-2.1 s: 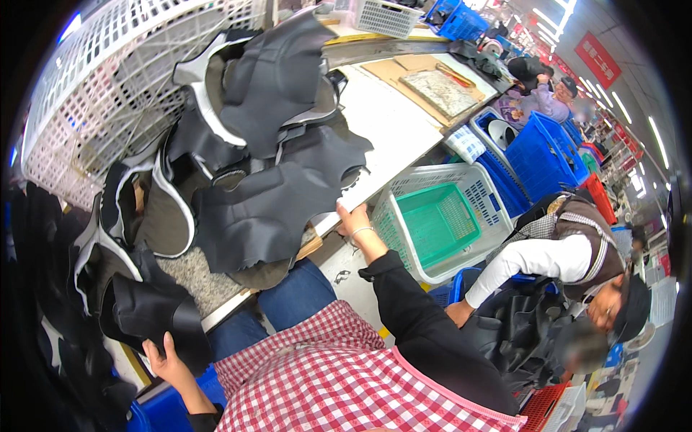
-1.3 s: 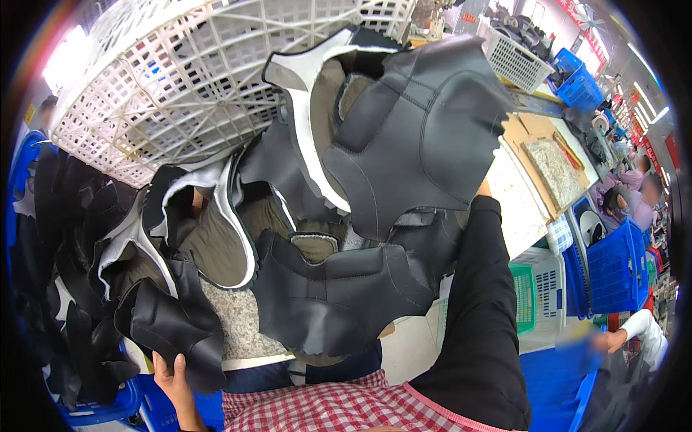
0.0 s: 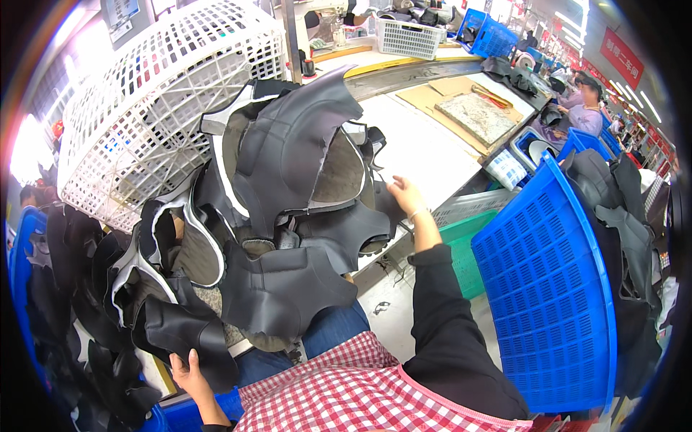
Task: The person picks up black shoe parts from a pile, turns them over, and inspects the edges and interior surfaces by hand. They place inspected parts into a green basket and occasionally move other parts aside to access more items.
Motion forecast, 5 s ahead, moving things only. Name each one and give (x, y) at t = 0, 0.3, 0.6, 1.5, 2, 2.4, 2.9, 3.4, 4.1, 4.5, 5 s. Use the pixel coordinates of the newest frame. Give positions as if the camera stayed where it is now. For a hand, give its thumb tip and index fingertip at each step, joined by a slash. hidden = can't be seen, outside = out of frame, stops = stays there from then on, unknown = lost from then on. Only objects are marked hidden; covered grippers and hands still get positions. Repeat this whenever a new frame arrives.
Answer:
right hand: (384, 184)/(392, 176) (380, 194)/(393, 187) (397, 204)/(415, 194) (421, 223)/(426, 218) (392, 182)/(403, 182) (386, 187)/(391, 187) (387, 188)/(392, 187) (390, 195)/(406, 186) (419, 264)/(419, 266) (416, 302)/(415, 310) (391, 307)/(389, 313)

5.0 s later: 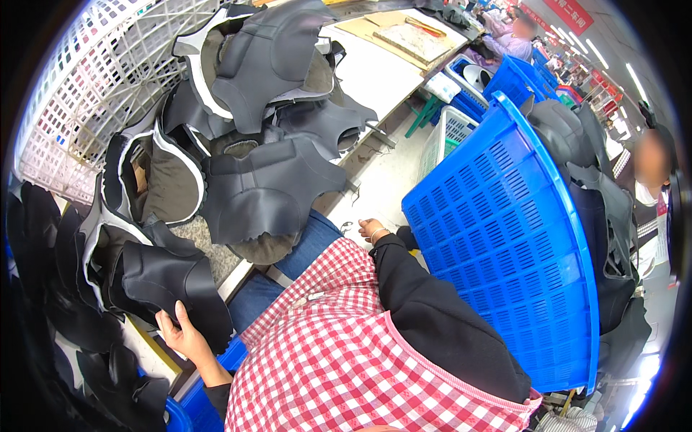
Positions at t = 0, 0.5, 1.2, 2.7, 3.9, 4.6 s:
black leather shoe upper: (173, 286) (171, 286) (171, 284) (168, 285) (185, 296) (167, 293)
black shoe upper with white trim: (259, 59) (259, 59) (259, 59) (259, 59) (254, 72) (131, 147)
black shoe upper with olive lining: (333, 54) (333, 54) (333, 54) (333, 54) (326, 67) (236, 63)
black leather shoe upper: (268, 192) (268, 192) (268, 192) (268, 192) (268, 192) (259, 232)
black leather shoe upper: (324, 121) (324, 121) (324, 121) (324, 121) (324, 121) (261, 146)
left hand: (177, 303)/(175, 311) (176, 301)/(175, 307) (176, 301)/(177, 311) (178, 300)/(177, 308) (194, 334)/(168, 320) (186, 300)/(168, 301)
right hand: (358, 218)/(356, 226) (357, 228)/(359, 232) (358, 234)/(361, 239) (423, 250)/(403, 240) (329, 90)/(335, 98) (253, 82)/(252, 66)

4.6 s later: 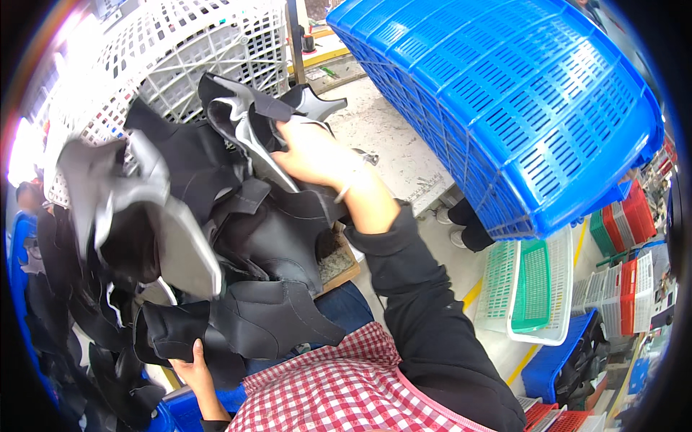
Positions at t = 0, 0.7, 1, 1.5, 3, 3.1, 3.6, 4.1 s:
black leather shoe upper: (182, 330) (187, 347) (185, 346) (209, 348) (156, 305) (155, 304) (163, 316) (163, 315)
black shoe upper with white trim: (146, 216) (157, 290) (157, 290) (157, 290) hidden hidden hidden hidden
black shoe upper with olive lining: (265, 127) (264, 129) (271, 128) (316, 135) (341, 136) stops
black leather shoe upper: (283, 232) (286, 233) (295, 230) (329, 223) (345, 210) stops
left hand: (198, 342)/(181, 336) (199, 337)/(178, 330) (199, 337)/(176, 329) (198, 336)/(177, 329) (181, 306)/(162, 298) (182, 309)/(162, 301) (204, 340)/(180, 329) (202, 345)/(178, 333)
right hand: (279, 156)/(283, 132) (276, 148)/(285, 118) (290, 142)/(297, 115) (356, 130)/(380, 114) (280, 299)/(274, 257) (284, 301)/(282, 262) outside outside

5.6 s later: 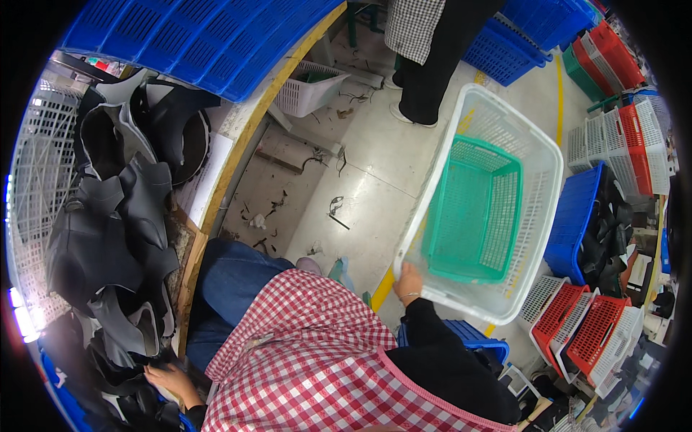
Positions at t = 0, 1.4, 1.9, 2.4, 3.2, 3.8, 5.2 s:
black leather shoe upper: (124, 370) (139, 396) (137, 395) (135, 392) (120, 368) (121, 356) (107, 365)
white basket with nested green basket: (476, 207) (423, 207) (425, 205) (412, 193) stops
left hand: (164, 366)/(145, 363) (170, 369)/(154, 368) (171, 369)/(154, 366) (170, 369)/(153, 365) (169, 363)/(152, 357) (154, 351)/(147, 354) (118, 396)/(113, 394)
right hand: (395, 279)/(402, 266) (339, 204)/(371, 193) (338, 207)/(370, 196) (321, 190)/(349, 176) (358, 238)/(369, 229) (417, 181)/(424, 180) (433, 79)/(436, 78)

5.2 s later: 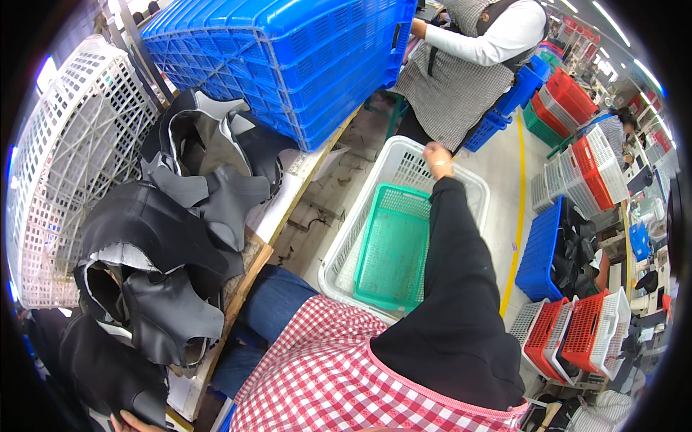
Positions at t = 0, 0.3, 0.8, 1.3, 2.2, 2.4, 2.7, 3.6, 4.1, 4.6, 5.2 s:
black leather shoe upper: (114, 373) (144, 354) (154, 354) (148, 355) (120, 361) (122, 364) (119, 368) (118, 361) (147, 372) (167, 375) (175, 370)
left hand: (123, 410)/(115, 407) (143, 380)/(136, 375) (157, 379)/(147, 374) (150, 380)/(135, 376) (119, 392)/(103, 385) (122, 396)/(107, 390) (121, 398)/(108, 393) (111, 393)/(94, 386) (154, 375)/(121, 362) (158, 369)/(150, 367) (158, 361)/(154, 361)
right hand: (424, 151)/(425, 150) (359, 308)/(358, 311) (349, 302)/(353, 299) (358, 304)/(362, 302) (357, 308)/(361, 302) (356, 309)/(361, 302) (355, 309)/(360, 300) (394, 234)/(398, 230) (205, 385)/(165, 389) (157, 350)/(147, 342) (159, 345)/(147, 342)

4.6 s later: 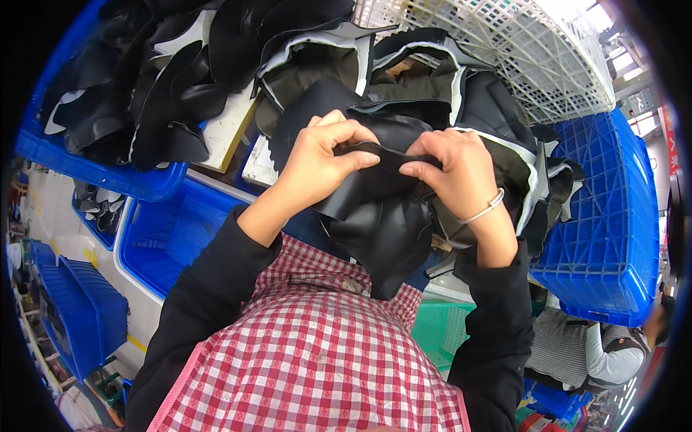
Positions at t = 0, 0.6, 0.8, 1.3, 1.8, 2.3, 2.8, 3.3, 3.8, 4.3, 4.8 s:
black leather shoe upper: (368, 178) (344, 169) (351, 172) (330, 228) (334, 180) (367, 159) (378, 171) (352, 183) (374, 180) (315, 172) (322, 174)
blue basket nested in white basket: (178, 238) (178, 238) (178, 238) (178, 238) (178, 238) (190, 249) (187, 246) (195, 247) (189, 232) (185, 243) (185, 243)
left hand: (370, 162)/(371, 149) (371, 157)/(364, 146) (377, 164)/(369, 156) (331, 196)/(323, 182) (251, 204)/(240, 194) (284, 271)/(277, 259) (279, 276)/(272, 258) (269, 279)/(261, 266) (265, 272)/(260, 255) (256, 256)/(254, 252) (302, 166)/(302, 149)
right hand: (408, 171)/(418, 158) (391, 158)/(394, 141) (396, 167)/(401, 152) (358, 198)/(366, 182) (386, 179)/(394, 164) (415, 168)/(420, 152) (424, 174)/(422, 160) (406, 186)/(401, 169) (424, 184)/(414, 170) (369, 166)/(375, 154) (369, 161)/(374, 142)

